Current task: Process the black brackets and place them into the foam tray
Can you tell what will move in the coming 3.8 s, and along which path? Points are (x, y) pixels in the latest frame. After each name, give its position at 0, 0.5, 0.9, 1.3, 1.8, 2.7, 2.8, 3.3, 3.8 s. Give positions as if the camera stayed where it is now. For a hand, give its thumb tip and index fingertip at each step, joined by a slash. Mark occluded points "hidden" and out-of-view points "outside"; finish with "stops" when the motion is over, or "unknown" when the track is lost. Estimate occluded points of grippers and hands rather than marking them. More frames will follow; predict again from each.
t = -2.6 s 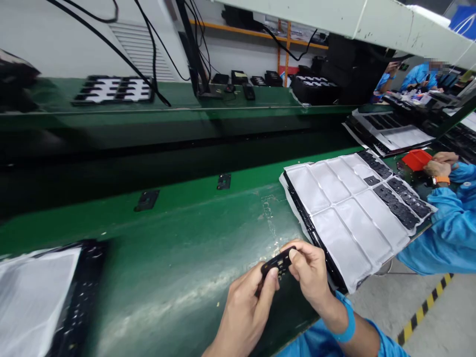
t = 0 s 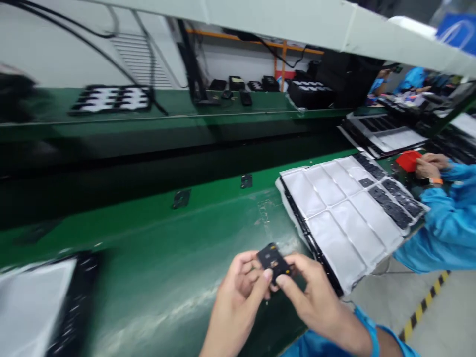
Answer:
black plastic bracket: (273, 264) (256, 268) (261, 257) (263, 262) (262, 269) (262, 273) (262, 274) (260, 279) (256, 284)
right hand: (281, 277)/(274, 275) (269, 273)/(258, 265) (276, 252)/(267, 247) (279, 255)/(270, 250) (275, 256)/(269, 258) (275, 259)/(272, 266) (275, 260)/(271, 266) (274, 264)/(270, 268) (272, 279)/(263, 276)

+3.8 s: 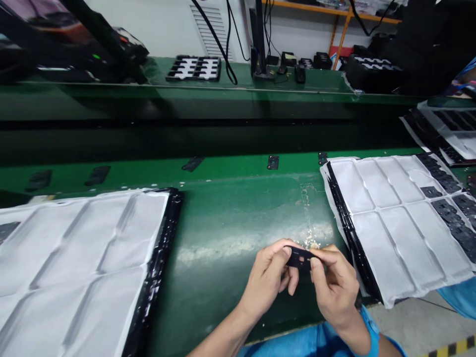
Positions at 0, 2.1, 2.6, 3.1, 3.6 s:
black plastic bracket: (300, 259) (419, 183) (418, 188) (422, 189) (417, 190)
left hand: (293, 243)/(306, 256) (436, 179)/(434, 174) (423, 187)/(422, 180) (417, 187)/(416, 180) (415, 187)/(414, 180)

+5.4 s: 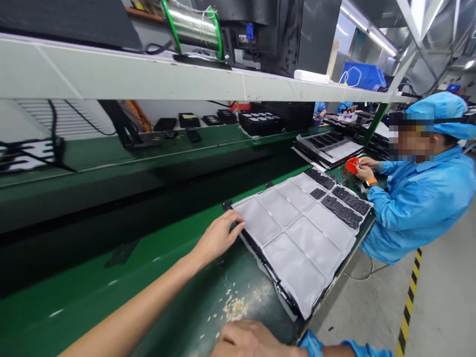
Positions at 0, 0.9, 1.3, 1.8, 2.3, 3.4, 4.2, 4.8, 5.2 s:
black plastic bracket: hidden outside outside outside (3, 306) (178, 343) outside outside outside
left hand: (243, 223)/(245, 226) (229, 280)/(226, 255) (209, 340)/(216, 298) (87, 314)/(85, 297) (62, 295)/(55, 294) (193, 353)/outside outside outside outside
right hand: outside (245, 283)/(245, 257) (247, 285)/(248, 258) (239, 314)/(233, 306) unknown

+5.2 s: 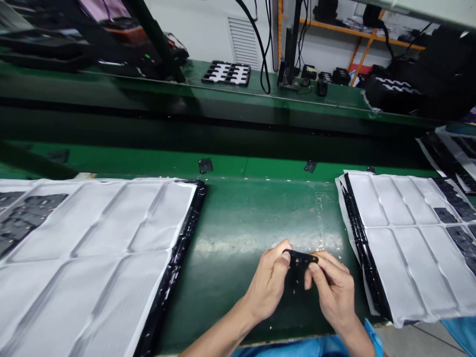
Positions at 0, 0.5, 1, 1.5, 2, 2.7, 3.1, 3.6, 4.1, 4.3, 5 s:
black plastic bracket: (300, 261) (303, 262) (303, 261) (300, 254) (288, 257) (311, 255) (318, 262) (315, 265) (313, 267) (309, 270) (302, 271)
left hand: (288, 249)/(283, 270) (292, 253)/(288, 272) (291, 248)/(286, 269) (289, 251)/(285, 266) (283, 255)/(281, 269) (304, 255)/(305, 270) (312, 265)/(314, 283) (309, 267)/(308, 287) (308, 270)/(301, 295) (304, 268)/(300, 293) (294, 262)/(292, 286)
right hand: (313, 263)/(307, 287) (315, 262)/(309, 286) (315, 264)/(307, 284) (311, 256)/(306, 281) (302, 256)/(299, 281) (323, 259)/(316, 240) (324, 258)/(314, 258) (323, 260)/(312, 262) (320, 258)/(315, 267) (319, 259)/(313, 269) (314, 265)/(307, 267)

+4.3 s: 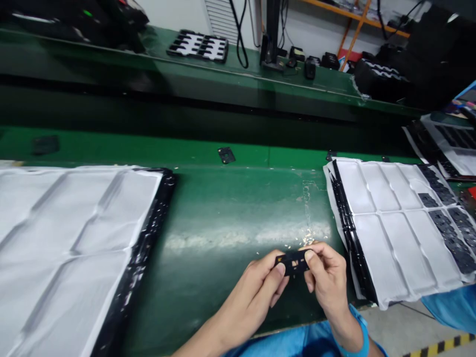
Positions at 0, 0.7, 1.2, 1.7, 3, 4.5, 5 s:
black plastic bracket: (293, 263) (285, 264) (284, 263) (281, 267) (270, 271) (234, 198) (234, 198)
black plastic bracket: (227, 155) (227, 155) (227, 155) (227, 155) (227, 155) (298, 217) (285, 264)
left hand: (288, 260)/(284, 287) (278, 254)/(276, 280) (278, 255)/(275, 280) (274, 251)/(268, 280) (265, 260)/(260, 287) (283, 220)/(296, 218) (286, 255)/(284, 274)
right hand: (305, 250)/(299, 260) (299, 257)/(292, 259) (299, 256)/(291, 256) (295, 264)/(286, 260) (287, 258)/(281, 270) (303, 239)/(304, 225) (294, 251)/(292, 253)

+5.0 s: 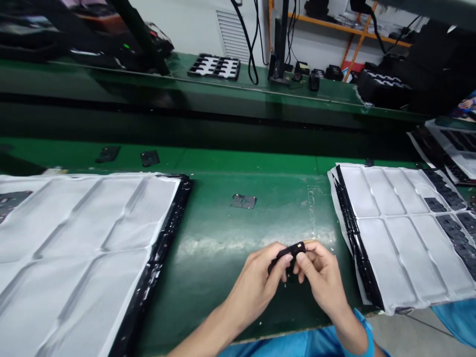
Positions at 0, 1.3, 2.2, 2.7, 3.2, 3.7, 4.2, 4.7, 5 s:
black plastic bracket: (289, 255) (294, 252) (289, 252) (283, 253) (287, 250) (290, 250) (291, 251) (292, 252) (303, 243)
left hand: (291, 256)/(289, 275) (291, 262)/(289, 276) (284, 255)/(293, 265) (279, 246)/(292, 260) (282, 246)/(293, 262) (284, 245)/(290, 263) (285, 243)/(291, 262) (286, 256)/(295, 264) (273, 262)/(285, 268)
right hand: (299, 253)/(296, 255) (301, 253)/(294, 254) (305, 254)/(296, 252) (303, 259)/(292, 252) (305, 255)/(294, 251) (305, 257)/(294, 251) (305, 259)/(294, 251) (306, 257)/(296, 252) (314, 248)/(306, 242)

